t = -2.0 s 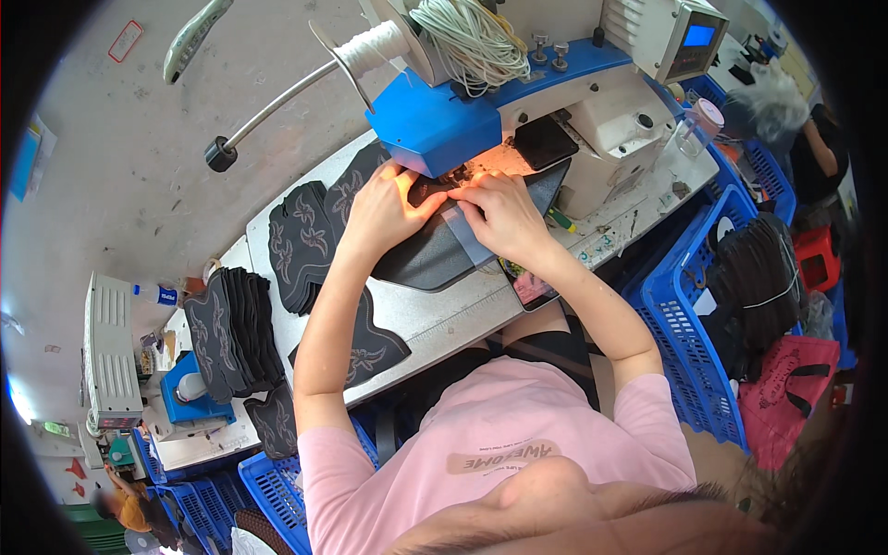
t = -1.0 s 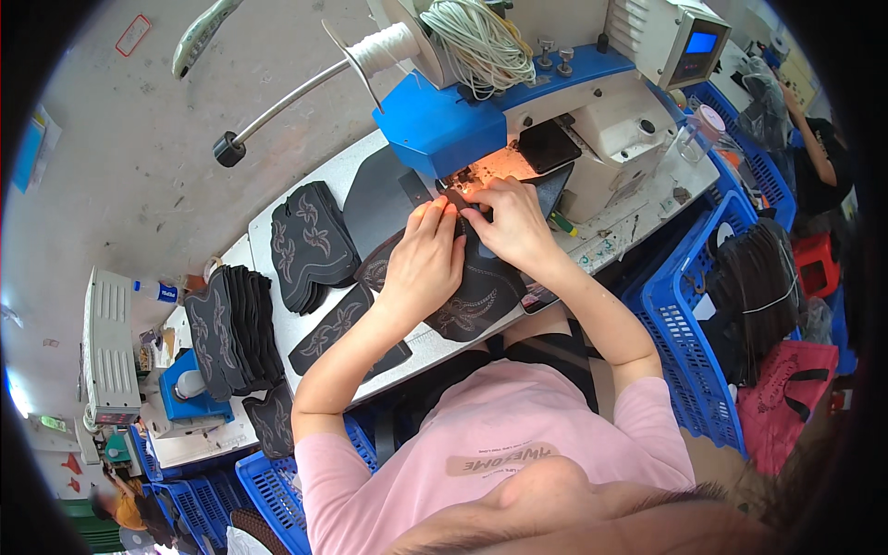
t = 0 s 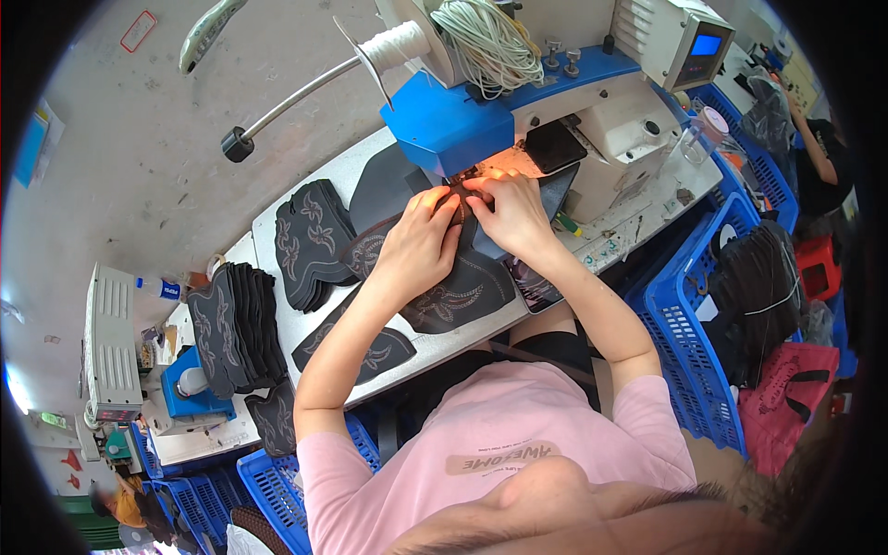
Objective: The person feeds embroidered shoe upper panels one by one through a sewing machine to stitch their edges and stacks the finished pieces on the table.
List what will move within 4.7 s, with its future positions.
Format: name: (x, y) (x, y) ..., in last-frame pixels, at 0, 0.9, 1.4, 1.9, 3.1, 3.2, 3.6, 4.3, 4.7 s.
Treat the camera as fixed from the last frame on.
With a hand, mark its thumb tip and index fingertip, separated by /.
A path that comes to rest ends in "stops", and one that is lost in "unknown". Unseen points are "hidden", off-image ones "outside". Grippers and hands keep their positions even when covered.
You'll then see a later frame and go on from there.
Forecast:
black embroidered shoe upper panel: (436, 277) (434, 272) (432, 264) (440, 254) (405, 215) (405, 215) (391, 204) (386, 199) (379, 194)
left hand: (456, 230)/(456, 202) (455, 223)/(451, 199) (454, 220)/(449, 194) (458, 221)/(448, 191) (450, 207)/(444, 192) (451, 207)/(444, 192) (441, 206)/(439, 186) (444, 217)/(449, 198) (443, 212)/(446, 187)
right hand: (472, 201)/(471, 189) (472, 201)/(473, 188) (474, 207)/(477, 198) (492, 202)/(494, 196) (489, 184)/(479, 175) (489, 184)/(479, 175) (483, 192)/(478, 189) (473, 207)/(465, 199) (471, 207)/(462, 193)

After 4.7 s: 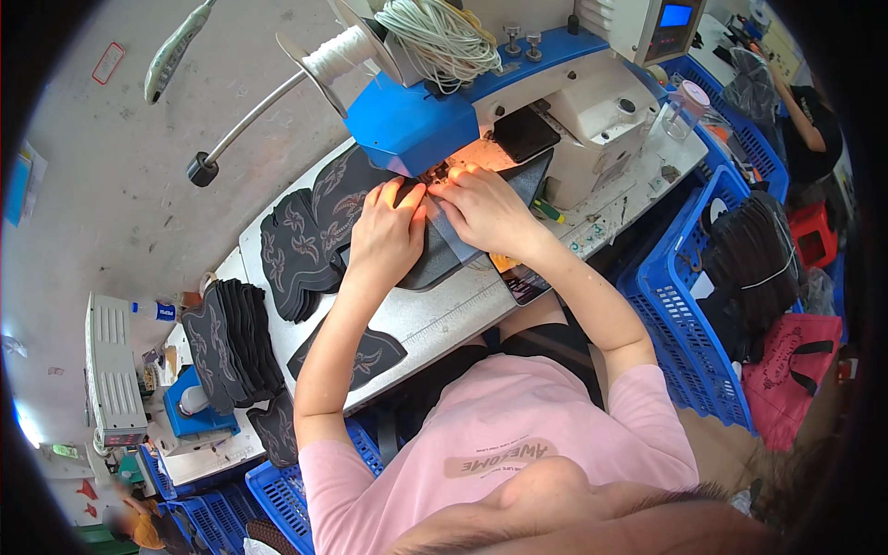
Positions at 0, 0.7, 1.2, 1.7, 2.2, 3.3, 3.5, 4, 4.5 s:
black embroidered shoe upper panel: (350, 201) (377, 251) (248, 336) (209, 347) stops
black embroidered shoe upper panel: (293, 250) (293, 250) (293, 250) (293, 250) (293, 248) (422, 265) (422, 260) (427, 262) (422, 251)
left hand: (418, 212)/(419, 187) (390, 314)/(407, 271) (282, 362)/(264, 325) (366, 327)/(352, 312) (318, 266)/(314, 266) (461, 253)/(439, 214) (458, 247)/(436, 209) (446, 226)/(433, 194) (434, 214)/(424, 192)
right hand: (446, 204)/(436, 191) (452, 199)/(444, 192) (456, 198)/(443, 189) (456, 196)/(443, 188) (455, 196)/(446, 190) (458, 212)/(454, 199) (455, 205)/(452, 196) (449, 189)/(449, 187) (452, 191)/(446, 183)

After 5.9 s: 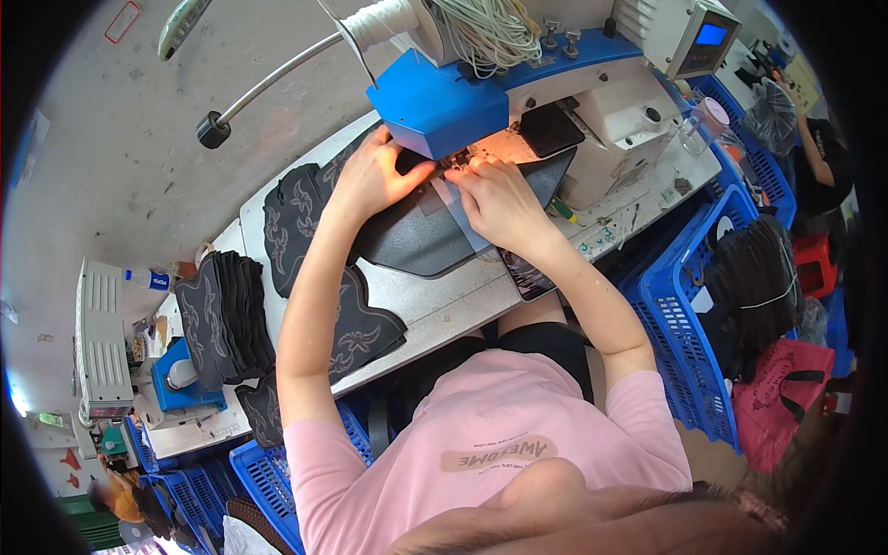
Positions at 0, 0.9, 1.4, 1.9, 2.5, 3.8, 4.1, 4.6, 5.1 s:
black embroidered shoe upper panel: (354, 169) (429, 269) (418, 255) (420, 251) (429, 238) (374, 201) (369, 187) (362, 177) (358, 182)
left hand: (429, 170)/(416, 146) (454, 216)/(451, 184) (448, 205)/(449, 176) (449, 204)/(444, 179) (449, 202)/(442, 177) (439, 189)/(433, 170) (442, 189)/(434, 171) (437, 201)/(441, 177) (439, 197)/(434, 170)
right hand: (464, 189)/(455, 179) (466, 190)/(466, 176) (465, 183)/(462, 170) (467, 182)/(466, 171) (472, 186)/(482, 184) (478, 171)/(472, 163) (475, 180)/(471, 172) (465, 193)/(462, 182) (464, 194)/(459, 180)

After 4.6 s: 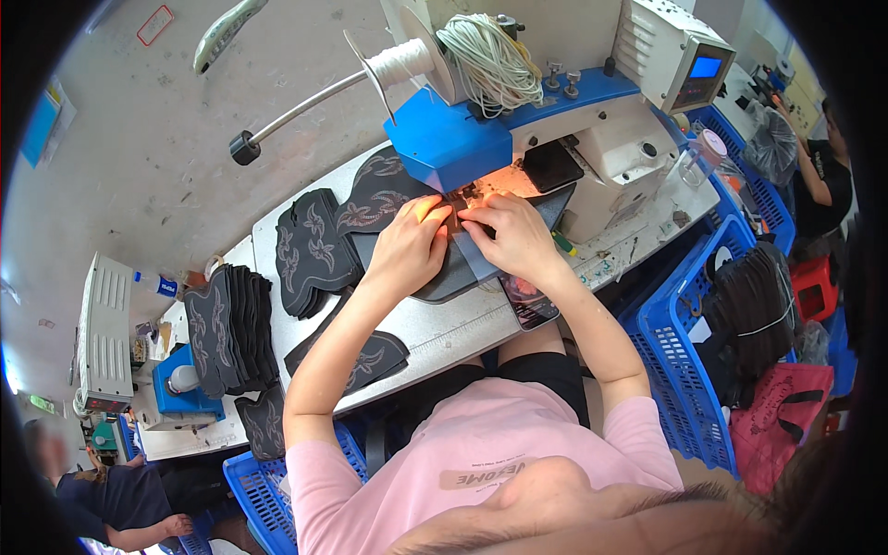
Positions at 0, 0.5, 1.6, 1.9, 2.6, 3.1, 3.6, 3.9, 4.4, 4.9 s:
black embroidered shoe upper panel: (375, 205) (371, 209) (271, 328) (218, 326) stops
black embroidered shoe upper panel: (309, 248) (309, 248) (309, 248) (309, 248) (311, 247) (314, 244) (305, 242) (397, 262) (426, 281) (442, 272)
left hand: (442, 231)/(447, 209) (444, 227)/(441, 202) (310, 366)/(310, 327) (372, 340)/(363, 328) (337, 286)/(335, 273) (341, 289)/(336, 275) (304, 260)/(309, 261) (412, 296)/(415, 296) (433, 261)/(424, 230) (464, 251)/(458, 218)
right hand: (469, 224)/(466, 214) (468, 226)/(464, 212) (476, 219)/(467, 210) (473, 220)/(463, 211) (475, 219)/(469, 212) (474, 219)/(466, 213) (471, 219)/(468, 214) (446, 231)/(461, 236) (454, 252)/(463, 253) (476, 225)/(470, 217)

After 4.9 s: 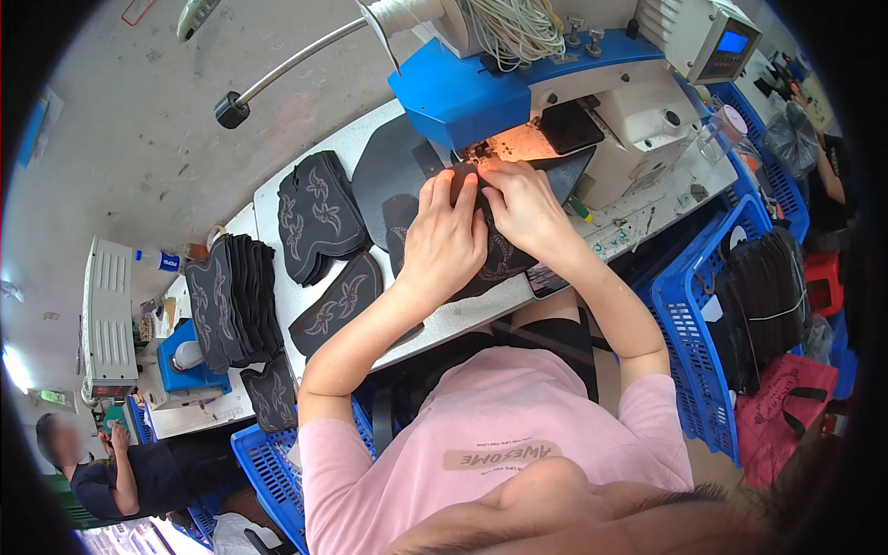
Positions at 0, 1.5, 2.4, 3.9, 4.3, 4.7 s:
black embroidered shoe upper panel: (455, 239) (447, 223) (387, 172) (443, 261) (433, 252) (438, 245)
left hand: (476, 214)/(470, 178) (460, 186)/(453, 167) (464, 185)/(444, 154) (470, 211)/(469, 177) (466, 197)/(463, 168) (461, 195)/(458, 169)
right hand: (489, 186)/(483, 178) (487, 170)/(483, 165) (486, 173)/(478, 165) (483, 183)/(483, 172) (482, 175)/(480, 162) (482, 173)/(481, 159)

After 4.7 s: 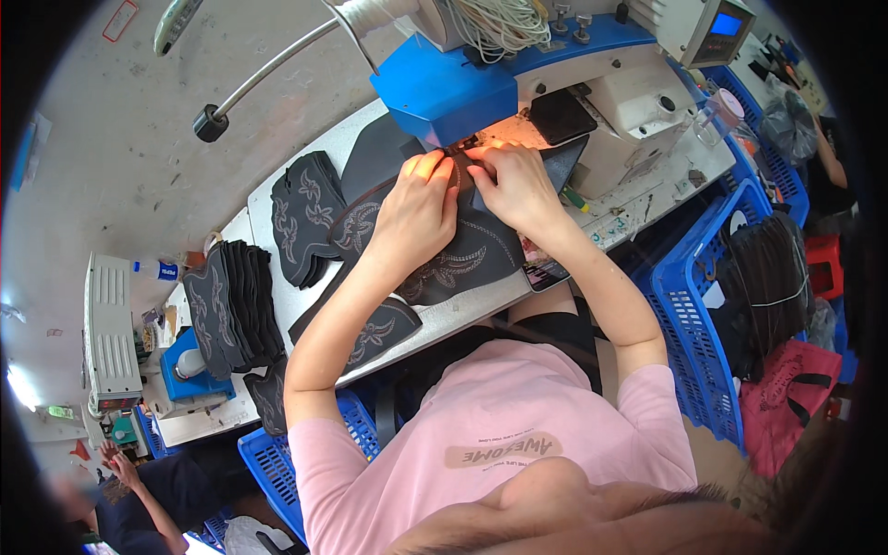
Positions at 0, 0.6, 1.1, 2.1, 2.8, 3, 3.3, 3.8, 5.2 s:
black embroidered shoe upper panel: (430, 244) (430, 225) (426, 221) (383, 188) (373, 179) (370, 178) (369, 175) (356, 175) (211, 312)
left hand: (452, 191)/(448, 165) (457, 192)/(449, 163) (460, 184)/(448, 163) (446, 177)/(442, 152) (438, 180)/(440, 159) (442, 186)/(446, 163) (447, 193)/(450, 167) (442, 179)/(438, 153) (362, 278)/(355, 267)
right hand: (473, 167)/(472, 153) (481, 172)/(486, 163) (488, 149)/(479, 142) (486, 153)/(478, 148) (476, 177)/(471, 170) (476, 180)/(469, 172) (474, 180)/(468, 173) (472, 178)/(467, 167) (480, 173)/(471, 162)

